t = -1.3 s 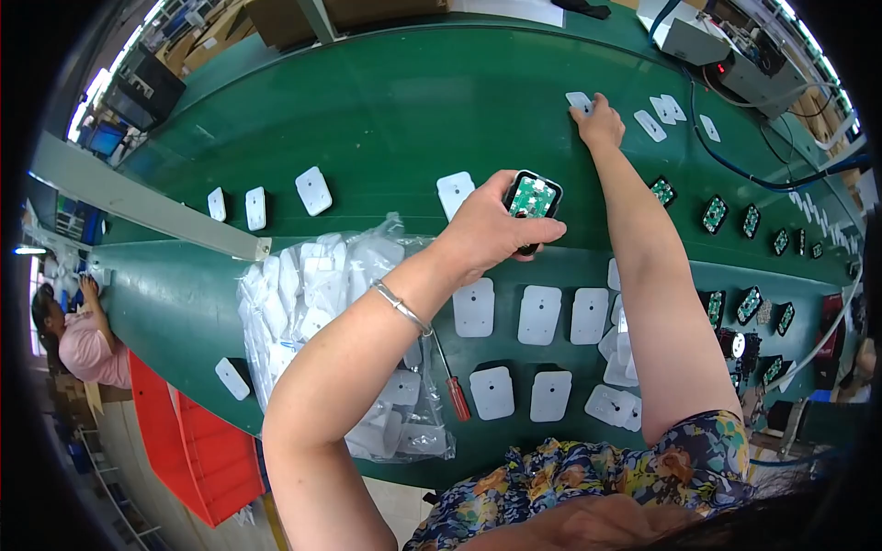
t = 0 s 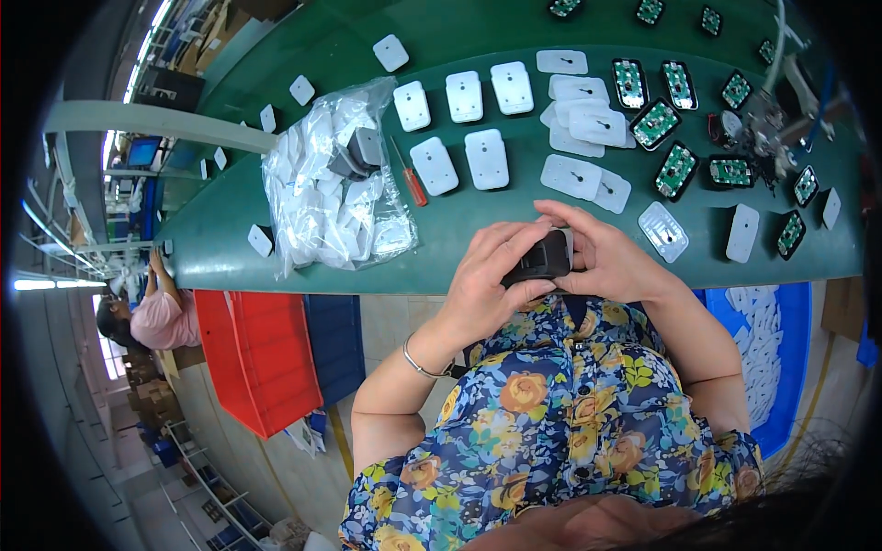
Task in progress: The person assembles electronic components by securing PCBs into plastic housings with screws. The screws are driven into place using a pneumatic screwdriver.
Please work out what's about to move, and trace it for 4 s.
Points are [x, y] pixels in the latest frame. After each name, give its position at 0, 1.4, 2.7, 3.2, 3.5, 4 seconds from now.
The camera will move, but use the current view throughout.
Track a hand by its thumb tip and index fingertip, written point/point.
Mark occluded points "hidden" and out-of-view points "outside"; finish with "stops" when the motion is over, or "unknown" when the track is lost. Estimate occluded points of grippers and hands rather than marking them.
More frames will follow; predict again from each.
black housing with circuit board: [540, 258] [529, 231] [536, 215] [508, 211] [524, 190] [542, 220]
white plastic back cover: [569, 249] [566, 234] hidden [529, 219] [541, 216] [546, 220]
pneumatic screwdriver: [799, 117] [799, 117] [799, 117] [799, 117] [799, 117] [781, 10]
left hand: [552, 289]/[555, 227] [551, 265]/[532, 193] [556, 248]/[523, 188] [526, 235]/[505, 169] [547, 220]/[536, 167] [552, 210]/[560, 181]
right hand: [569, 285]/[545, 206] [564, 255]/[549, 190] [621, 201]/[544, 186] [561, 236]/[550, 185] [570, 235]/[563, 187] unknown

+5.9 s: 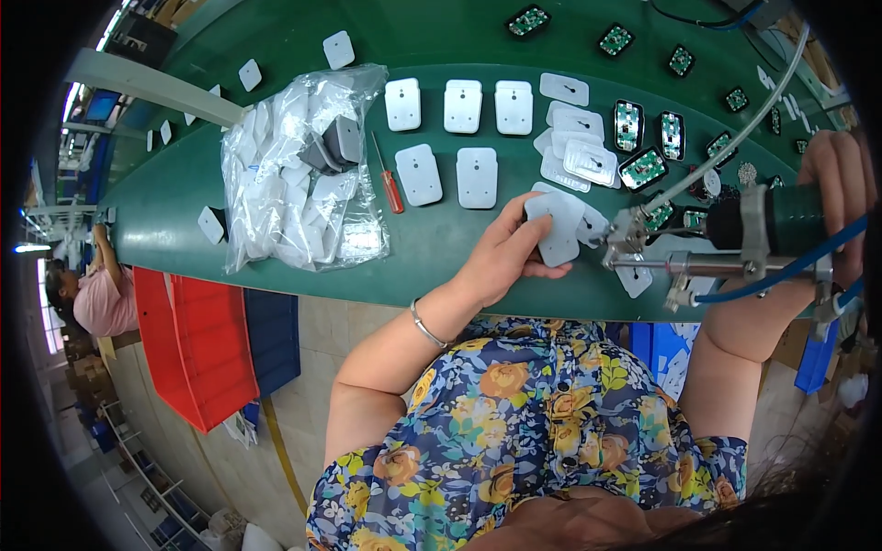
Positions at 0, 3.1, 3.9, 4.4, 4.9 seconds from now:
black housing with circuit board: [547, 229] [403, 33] hidden hidden hidden
white plastic back cover: [553, 229] [410, 26] [370, 29] stops
black housing with circuit board: [528, 22] [528, 22] [523, 38] [469, 29] [412, 229]
white plastic back cover: outside outside outside outside [478, 243]
pneumatic screwdriver: [772, 220] [816, 161] stops
left hand: [556, 222]/[561, 200] [424, 25]/[411, 19] [517, 46]/[493, 25] [458, 24]/[465, 25] [380, 227]/[408, 195]

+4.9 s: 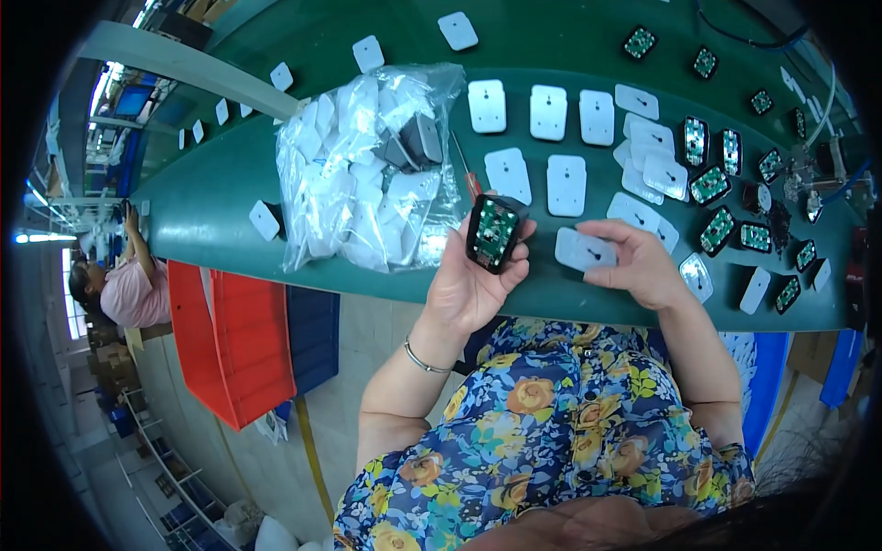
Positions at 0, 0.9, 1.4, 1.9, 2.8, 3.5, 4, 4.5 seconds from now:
black housing with circuit board: [495, 233] [597, 277] [594, 274] [631, 240] [624, 253] [644, 262] [664, 264] [667, 258]
white plastic back cover: [584, 251] [619, 300] [640, 273] [659, 245] [634, 253] [657, 263] [681, 271] [686, 264]
pneumatic screwdriver: [843, 172] [843, 172] [843, 172] [843, 172] [843, 172] [830, 229] [839, 247] [839, 249]
left hand: [477, 229]/[502, 199] [592, 309]/[605, 253] [580, 307]/[604, 246] [627, 283]/[614, 207] [635, 253]/[633, 214] [660, 261]/[659, 237] [687, 265]/[681, 247] [694, 261]/[686, 243]
right hand: [599, 274]/[588, 225] [635, 303]/[610, 212] [652, 243]/[604, 213] [676, 196]/[615, 178] [779, 249]/[772, 216] unknown

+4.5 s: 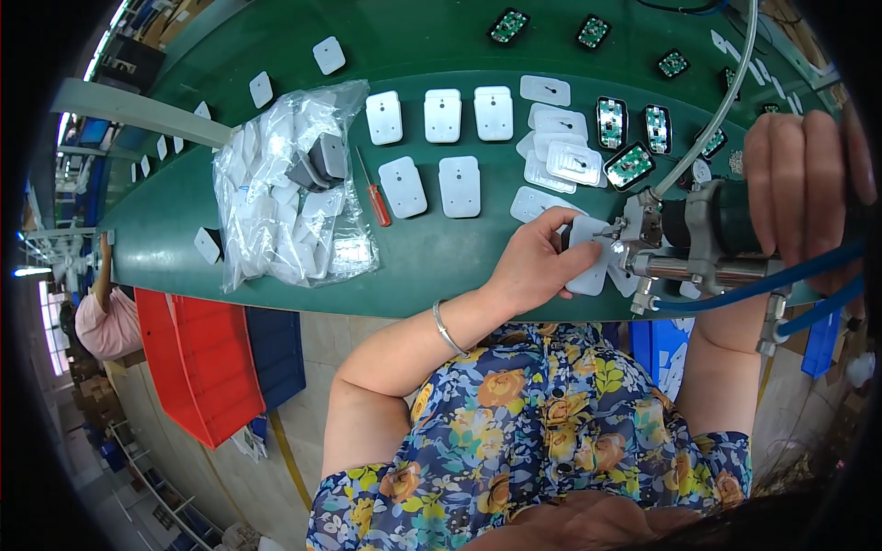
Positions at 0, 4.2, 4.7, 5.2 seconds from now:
black housing with circuit board: [575, 249] [570, 239] [569, 243] [542, 220]
white plastic back cover: [588, 255] [585, 245] [583, 248] [550, 221]
left hand: [606, 250]/[600, 231] [582, 246]/[582, 202] [583, 242]/[580, 208] [547, 217]/[549, 191]

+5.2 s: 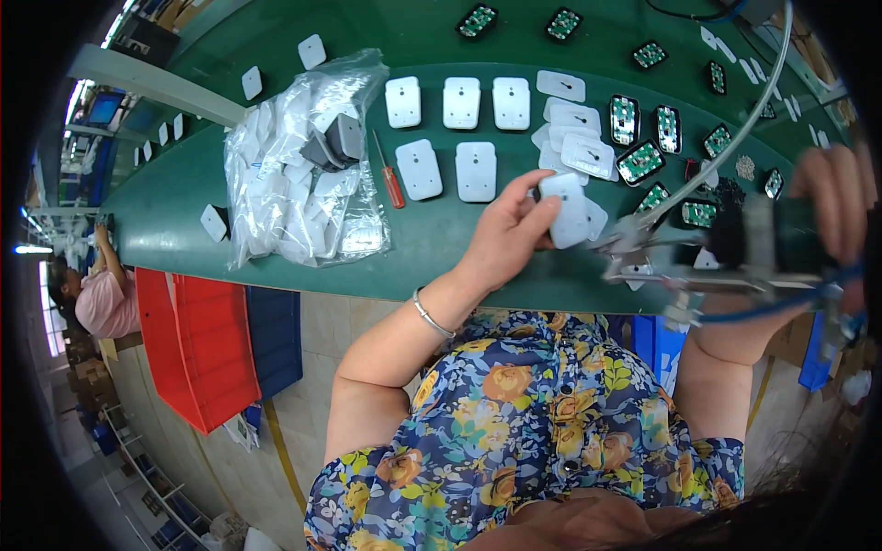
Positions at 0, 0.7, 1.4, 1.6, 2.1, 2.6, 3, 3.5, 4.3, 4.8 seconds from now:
black housing with circuit board: [557, 209] [410, 50] hidden hidden hidden hidden hidden hidden hidden hidden
white plastic back cover: [565, 209] [414, 43] [354, 40] stops
black housing with circuit board: [477, 21] [477, 21] [477, 21] [476, 18] [437, 24] [392, 34] [351, 63] [311, 192] [434, 253] [438, 253]
white plastic back cover: hidden outside outside outside outside [450, 8] [440, 23] [387, 222] [447, 249] hidden
left hand: [562, 206]/[564, 182] [429, 45]/[414, 33] [488, 45]/[459, 15] [499, 53]/[476, 19] [488, 43]/[476, 22] [403, 48]/[389, 31] [372, 65]/[376, 53] [284, 178]/[313, 152] [446, 276]/[436, 230] [448, 279]/[441, 234]

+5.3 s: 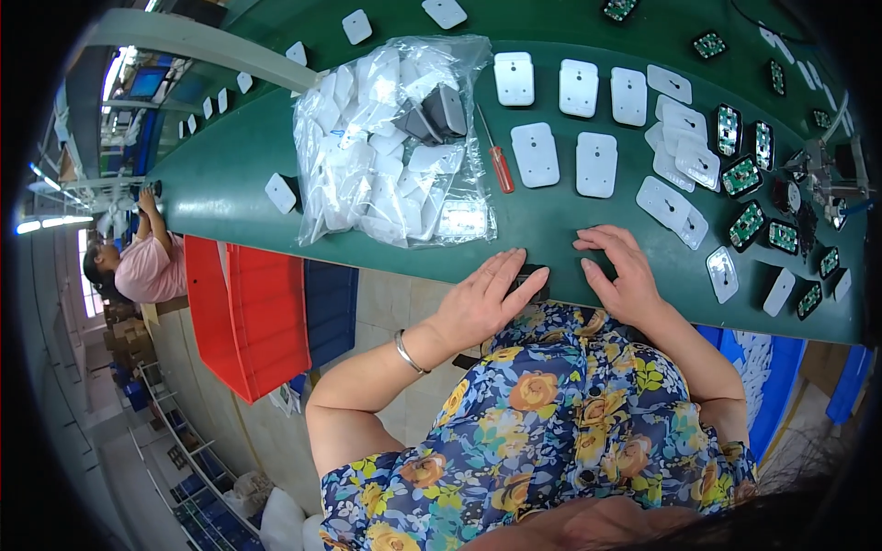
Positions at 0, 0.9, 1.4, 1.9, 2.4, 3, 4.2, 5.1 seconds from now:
black housing with circuit board: [531, 281] [519, 250] stops
black housing with circuit board: [619, 7] [619, 7] [619, 7] [619, 7] [619, 7] outside [682, 185] [666, 214]
white plastic back cover: outside outside outside outside [688, 63] [731, 136] [720, 208] [705, 225]
left hand: [520, 296]/[549, 266] [500, 142]/[487, 115] [511, 78]/[500, 55] outside [657, 44]/[662, 52] [623, 11]/outside [706, 220]/[722, 165] [675, 256]/[680, 160]
right hand: [596, 268]/[591, 234] [547, 250]/[557, 208] outside outside [729, 56]/[702, 42] [768, 115]/[725, 99] [749, 179]/[687, 136] [733, 186]/[662, 159]

